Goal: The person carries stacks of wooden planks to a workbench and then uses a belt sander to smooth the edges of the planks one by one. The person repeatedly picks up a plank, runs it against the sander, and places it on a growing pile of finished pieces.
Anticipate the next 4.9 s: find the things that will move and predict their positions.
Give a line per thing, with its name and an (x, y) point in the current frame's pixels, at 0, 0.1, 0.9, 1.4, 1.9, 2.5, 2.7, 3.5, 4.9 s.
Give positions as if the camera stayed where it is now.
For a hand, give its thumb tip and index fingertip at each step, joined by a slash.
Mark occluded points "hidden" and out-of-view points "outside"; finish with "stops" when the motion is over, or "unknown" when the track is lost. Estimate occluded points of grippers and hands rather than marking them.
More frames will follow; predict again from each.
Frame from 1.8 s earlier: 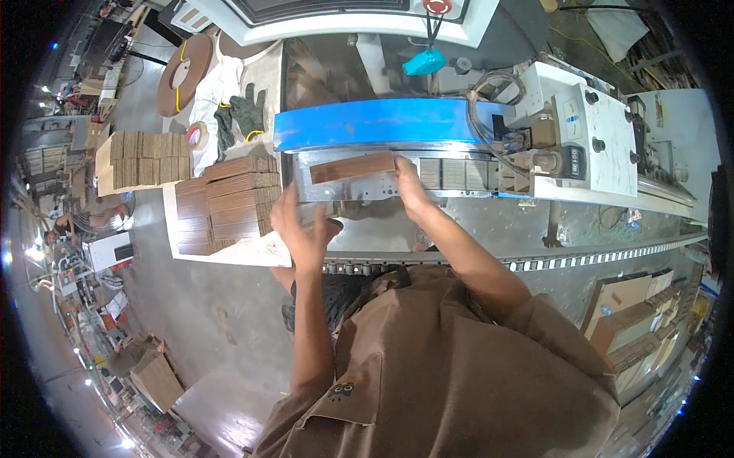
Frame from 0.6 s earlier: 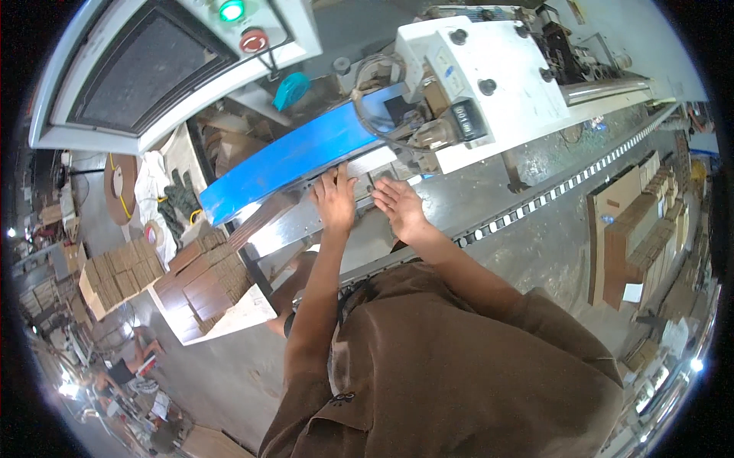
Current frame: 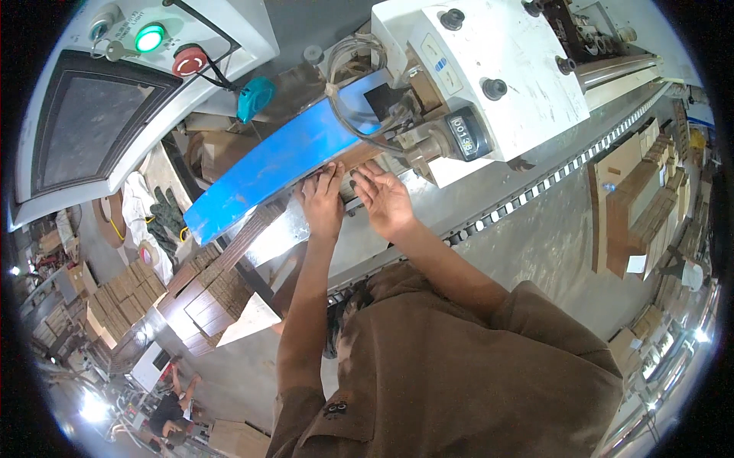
brown wooden plank: hidden hidden hidden (245, 227) (343, 166) (344, 161) (348, 160) hidden hidden
left hand: (333, 188)/(342, 165) (337, 185)/(345, 163) (291, 221)/(281, 212) (247, 247)/(233, 233) (334, 185)/(331, 164) (331, 189)/(337, 165) (335, 190)/(341, 164) (354, 173)/(357, 157) (342, 176)/(339, 164)
right hand: (378, 174)/(366, 162) (383, 173)/(371, 160) (408, 195)/(392, 190) (384, 192)/(368, 190) (388, 180)/(373, 178) (361, 191)/(353, 164) (367, 193)/(358, 165) (426, 220)/(417, 194) (378, 184)/(367, 176)

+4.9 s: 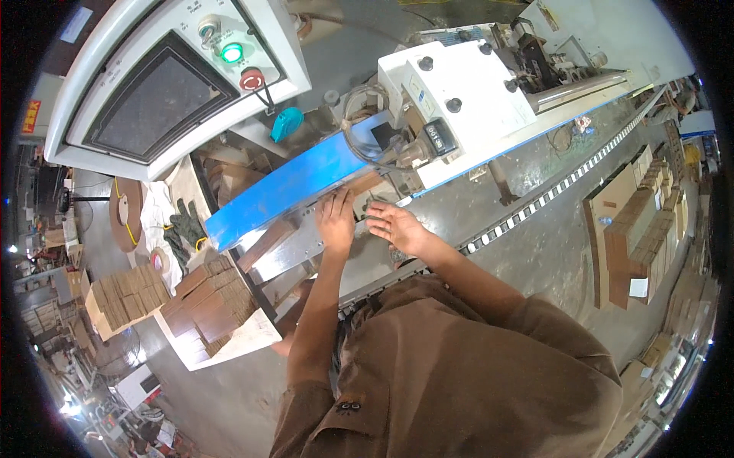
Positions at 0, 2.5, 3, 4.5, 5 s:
brown wooden plank: hidden hidden hidden (268, 243) (350, 194)
left hand: (350, 203)/(348, 192) (348, 206)/(341, 192) (335, 214)/(343, 194) (273, 255)/(262, 239) (345, 208)/(344, 192)
right hand: (381, 210)/(371, 206) (385, 211)/(375, 208) (367, 208)/(361, 197) (393, 221)/(384, 219) (384, 221)/(375, 220)

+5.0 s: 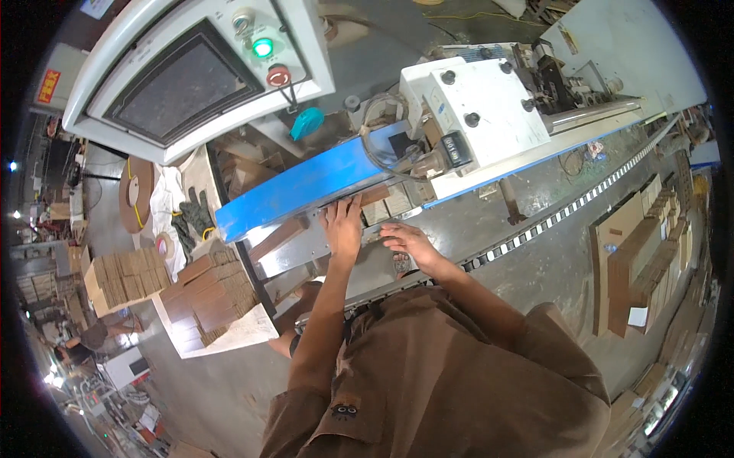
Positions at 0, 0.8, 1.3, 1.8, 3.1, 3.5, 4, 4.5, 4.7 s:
brown wooden plank: (362, 199) (370, 195) (397, 188) hidden hidden hidden hidden hidden hidden
brown wooden plank: hidden hidden hidden (277, 236) (364, 197) (371, 193) (395, 182) hidden hidden
left hand: (356, 213)/(357, 196) (352, 215)/(363, 201) (397, 198)/(400, 192) (279, 246)/(267, 237) (349, 217)/(358, 203) (356, 217)/(368, 201) (396, 197)/(400, 183) (299, 247)/(286, 236) (292, 249)/(279, 235)
right hand: (393, 229)/(384, 227) (382, 212)/(373, 202) (408, 212)/(403, 198) (381, 244)/(366, 240) (373, 205)/(367, 204) (386, 206)/(377, 205) (415, 214)/(405, 204) (402, 220)/(392, 217) (390, 215)/(380, 211)

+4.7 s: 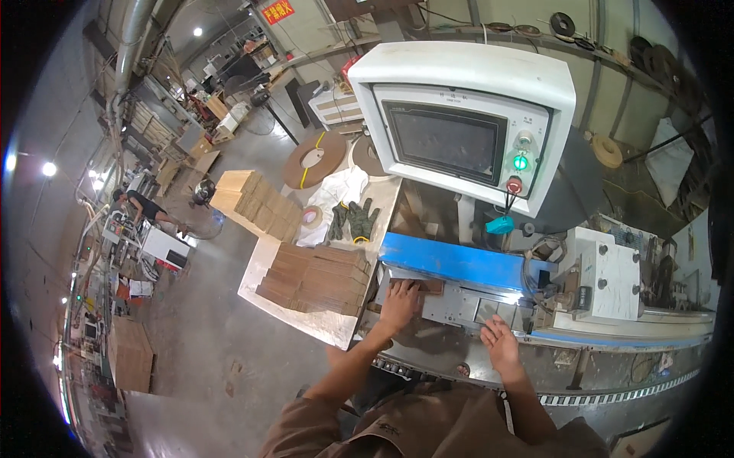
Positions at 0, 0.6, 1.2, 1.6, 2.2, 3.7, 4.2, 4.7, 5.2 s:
brown wooden plank: (416, 285) (445, 306) (489, 302) (487, 303) (497, 291) hidden hidden hidden hidden
brown wooden plank: hidden hidden hidden hidden hidden (500, 301) (497, 301) (515, 306) hidden
left hand: (418, 299)/(418, 282) (439, 311)/(446, 294) (481, 307)/(490, 299) (480, 312)/(496, 304) (503, 306)/(506, 303) (488, 308)/(496, 299) (470, 308)/(486, 302) (503, 315)/(513, 308) (437, 298)/(436, 287)
right hand: (502, 325)/(496, 318) (506, 335)/(497, 332) (502, 313)/(496, 312) (498, 320)/(496, 313) (507, 334)/(506, 323) (500, 320)/(495, 313) (494, 320)/(496, 309) (511, 327)/(516, 316) (501, 346)/(500, 338)

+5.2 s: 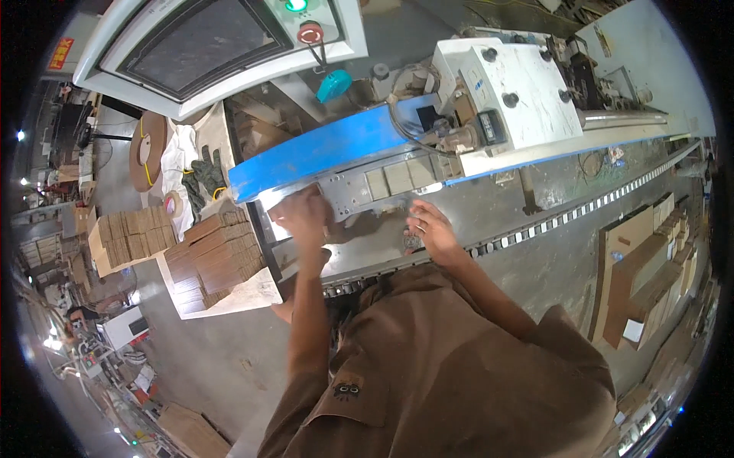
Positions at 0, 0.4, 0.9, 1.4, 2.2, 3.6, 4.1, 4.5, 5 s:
brown wooden plank: (296, 204) (343, 191) (383, 164) (377, 166) (402, 163) hidden hidden hidden hidden
stack of brown wooden planks: (232, 271) (232, 271) (232, 271) (232, 271) (232, 271) (238, 282) (239, 285) (259, 284) (280, 223)
left hand: (320, 201)/(312, 191) (341, 201)/(333, 185) (363, 181)/(367, 169) (349, 188)/(355, 176) (396, 173)/(400, 157) (229, 291)/(235, 281) (225, 298)/(232, 281) (245, 308)/(252, 289) (265, 250)/(277, 239)
right hand: (421, 211)/(414, 202) (409, 203)/(402, 196) (396, 182)/(388, 173) (391, 189)/(382, 175) (431, 187)/(423, 168) (248, 281)/(263, 262) (247, 286)/(262, 264) (272, 285)/(282, 250) (294, 204)/(309, 193)

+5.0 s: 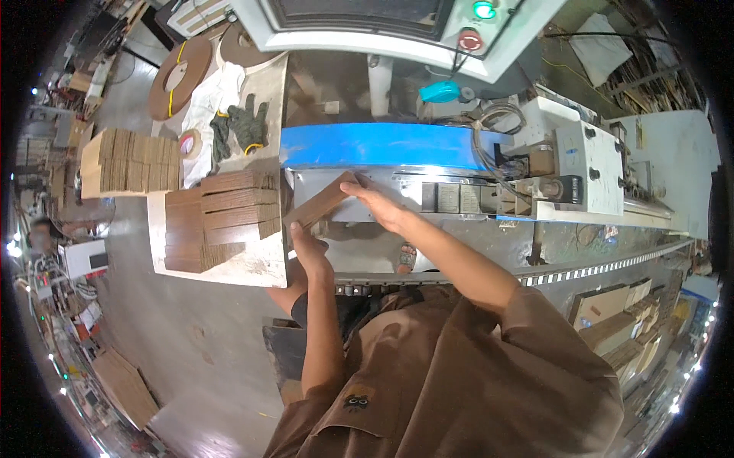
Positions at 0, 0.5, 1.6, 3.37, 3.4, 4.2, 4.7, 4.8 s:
brown wooden plank: hidden (324, 197) (434, 183) hidden hidden hidden hidden hidden
brown wooden plank: hidden hidden hidden (422, 204) (427, 201) (437, 183) (468, 187) (474, 190)
left hand: (294, 225)/(306, 218) (322, 217)/(308, 193) (411, 193)/(425, 185) (414, 214)/(416, 193) (418, 210)/(420, 191) (417, 195)/(428, 184) (460, 199)/(469, 192) (465, 199)/(472, 192)
right hand: (347, 189)/(354, 182) (443, 216)/(423, 214) (460, 202)/(453, 191) (461, 228)/(450, 219) (460, 227)/(449, 219) (443, 205)/(432, 192) (474, 213)/(466, 199) (477, 216)/(468, 204)

